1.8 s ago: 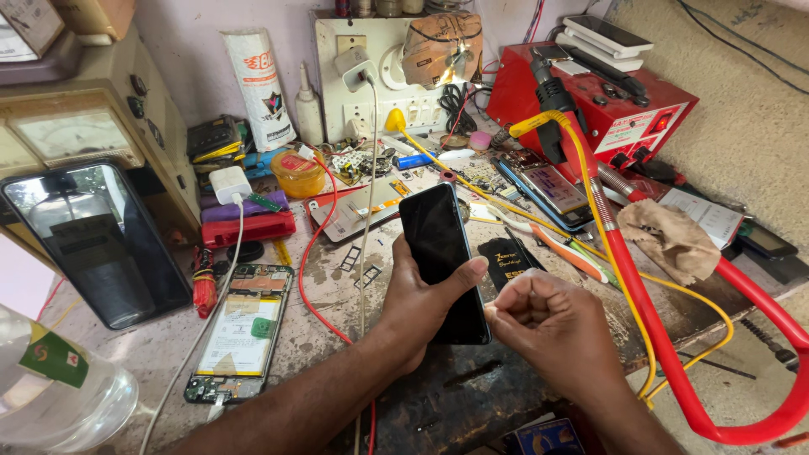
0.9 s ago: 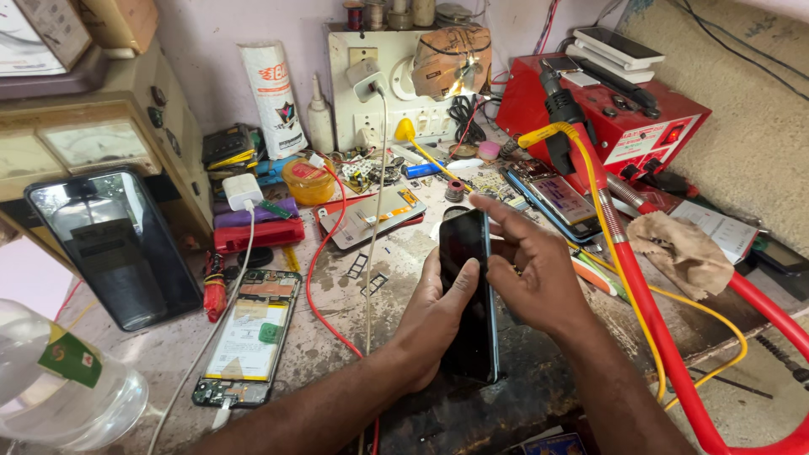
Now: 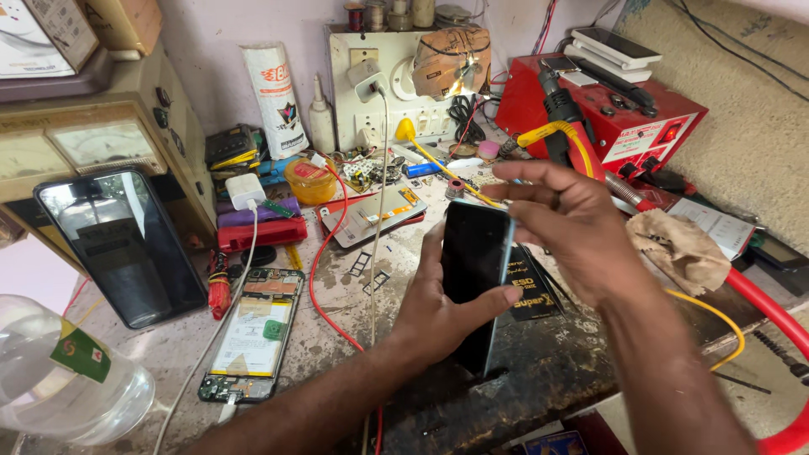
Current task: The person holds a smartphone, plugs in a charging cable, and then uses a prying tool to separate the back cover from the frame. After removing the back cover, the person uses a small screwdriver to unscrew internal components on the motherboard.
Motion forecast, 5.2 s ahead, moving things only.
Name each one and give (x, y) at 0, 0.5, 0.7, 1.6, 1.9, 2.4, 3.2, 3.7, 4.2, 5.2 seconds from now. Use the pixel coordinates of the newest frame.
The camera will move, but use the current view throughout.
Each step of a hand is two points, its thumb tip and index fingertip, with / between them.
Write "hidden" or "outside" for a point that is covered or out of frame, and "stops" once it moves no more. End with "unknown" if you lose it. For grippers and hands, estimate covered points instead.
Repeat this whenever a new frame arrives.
light blue smartphone: (474, 281) (490, 276) (490, 279) (502, 286) (508, 289) (502, 284) (480, 275) (467, 274) (477, 284) (476, 270)
black tweezers: (551, 281) hidden hidden hidden hidden hidden (543, 244) (567, 307) (584, 280) (571, 341)
left hand: (512, 292)/(465, 222) (517, 323)/(479, 220) (518, 325)/(485, 220) (529, 341)/(488, 224) (528, 349)/(487, 223) (526, 341)/(485, 221) (516, 321)/(475, 234) (509, 320)/(472, 242) (522, 323)/(476, 235) (509, 312)/(458, 230)
right hand: (514, 208)/(502, 177) (546, 257)/(534, 239) (542, 273)/(539, 240) (553, 266)/(555, 247) (570, 286)/(562, 269) (593, 224)/(563, 227) (549, 268)/(556, 241) (529, 308)/(532, 285) (573, 313)/(591, 257) (527, 308)/(527, 278)

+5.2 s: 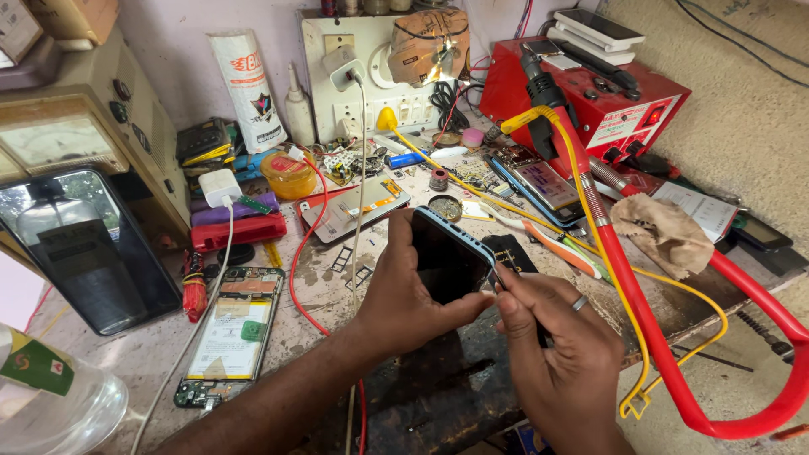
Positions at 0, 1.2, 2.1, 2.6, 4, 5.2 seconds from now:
light blue smartphone: (451, 259) (473, 267) (481, 274) (483, 277) (507, 280) (535, 294)
black tweezers: (540, 329) hidden hidden hidden (609, 268) (651, 309)
left hand: (487, 300)/(433, 220) (505, 301)/(445, 233) (511, 308)/(453, 222) (513, 312)/(459, 236) (498, 317)/(473, 261) (503, 318)/(482, 276)
right hand: (503, 295)/(502, 265) (553, 309)/(538, 269) (536, 288)/(542, 272) (524, 278)/(528, 258) (562, 260)/(569, 254) (603, 292)/(607, 276)

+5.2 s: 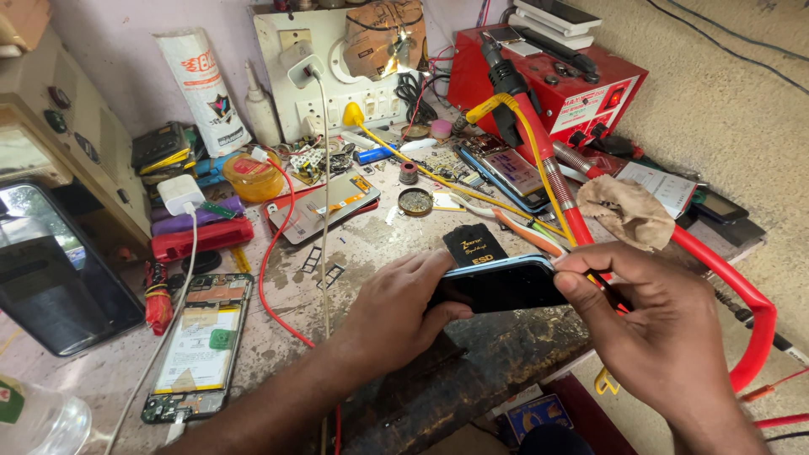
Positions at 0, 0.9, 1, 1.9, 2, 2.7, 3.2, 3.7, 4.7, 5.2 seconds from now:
light blue smartphone: (498, 284) (482, 289) (476, 287) (463, 296) (463, 296) (464, 295) (463, 297) (424, 278) (419, 265) (426, 279)
black tweezers: (607, 291) (597, 286) (586, 285) (557, 289) (556, 288) hidden hidden hidden hidden hidden
left hand: (469, 311)/(446, 270) (447, 307)/(436, 272) (439, 305)/(431, 272) (419, 313)/(418, 284) (419, 313)/(418, 284) (420, 314)/(419, 283) (423, 320)/(421, 282) (419, 282)/(363, 223) (392, 237)/(366, 208) (413, 253)/(383, 198)
right hand: (562, 278)/(565, 262) (553, 284)/(547, 280) (546, 287)/(541, 285) (529, 294)/(525, 285) (531, 295)/(525, 284) (521, 289)/(517, 276) (517, 291)/(515, 277) (506, 296)/(505, 295) (497, 295)/(476, 262) (498, 328)/(489, 275)

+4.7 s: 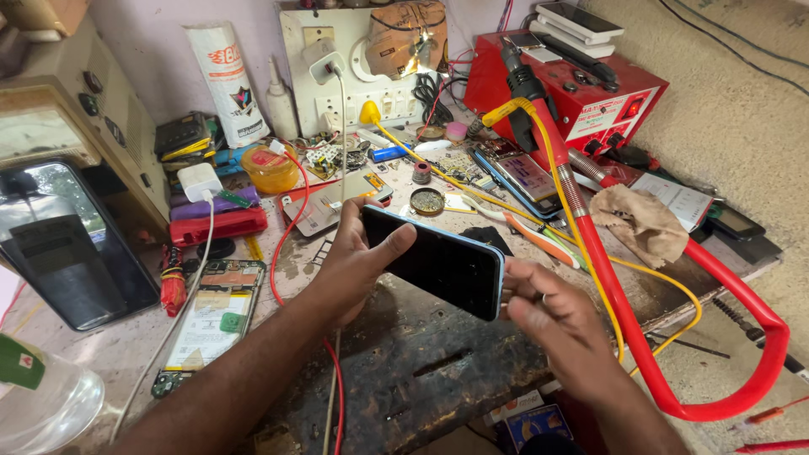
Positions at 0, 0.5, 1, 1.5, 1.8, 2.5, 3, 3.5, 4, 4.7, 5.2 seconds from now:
light blue smartphone: (434, 262) (440, 276) (445, 274) (449, 256) (449, 256) (443, 248) (448, 253) (445, 257) (426, 269) (418, 275) (413, 275)
left hand: (409, 233)/(383, 203) (428, 249)/(401, 193) (469, 288)/(394, 193) (467, 328)/(420, 198) (460, 323)/(418, 194) (445, 303)/(414, 203) (441, 300)/(430, 205) (440, 281)/(431, 204) (415, 263)/(397, 173) (403, 230)/(401, 177) (390, 205)/(389, 177)
right hand: (510, 296)/(491, 262) (509, 329)/(503, 276) (484, 326)/(501, 267) (472, 338)/(502, 263) (467, 337)/(505, 269) (464, 330)/(486, 265) (457, 333)/(483, 269) (454, 331)/(481, 284) (450, 342)/(465, 295) (438, 356)/(448, 307) (442, 336)/(450, 286)

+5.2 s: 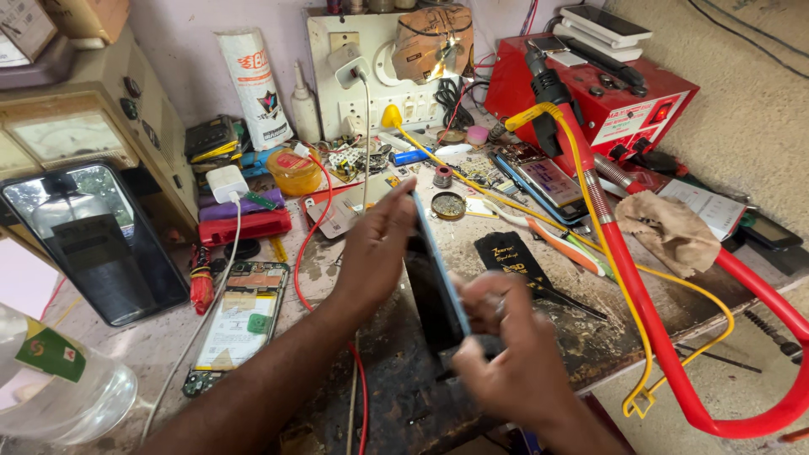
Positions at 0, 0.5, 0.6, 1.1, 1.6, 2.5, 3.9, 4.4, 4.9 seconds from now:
light blue smartphone: (437, 278) (484, 305) (481, 281) (483, 273) (484, 268) (437, 246) (447, 255) (466, 268) (469, 286)
left hand: (416, 208)/(414, 180) (483, 365)/(511, 247) (494, 350)/(497, 227) (511, 320)/(499, 200) (500, 293)/(488, 204) (451, 219)/(403, 170) (442, 296)/(451, 190) (423, 305)/(464, 188) (480, 274)/(480, 255)
right hand: (466, 339)/(475, 290) (528, 284)/(524, 241) (526, 288)/(522, 233) (511, 294)/(514, 241) (516, 270)/(508, 230) (468, 324)/(467, 260) (438, 355)/(468, 229) (466, 332)/(487, 241) (502, 264)/(517, 199)

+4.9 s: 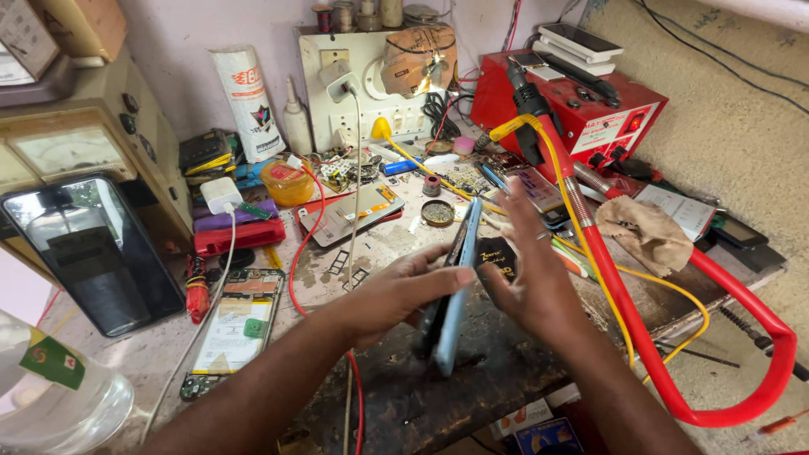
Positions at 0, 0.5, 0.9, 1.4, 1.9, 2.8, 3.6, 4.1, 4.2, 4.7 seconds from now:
light blue smartphone: (454, 288) (463, 271) (468, 255) (471, 257) (469, 254) (465, 253) (461, 277) (454, 274) stops
left hand: (462, 275)/(464, 258) (482, 311)/(448, 221) (487, 318)/(443, 209) (475, 319)/(450, 209) (470, 317)/(440, 206) (463, 302)/(448, 216) (441, 288)/(468, 251) (437, 284)/(462, 249) (435, 283)/(459, 246) (441, 286)/(452, 247)
right hand: (485, 266)/(496, 203) (496, 222)/(490, 192) (514, 218)/(510, 209) (514, 238)/(472, 196) (495, 206)/(475, 197) (484, 187)/(482, 199) (518, 276)/(497, 250) (522, 282)/(486, 238) (532, 282)/(495, 234) (527, 282)/(497, 233)

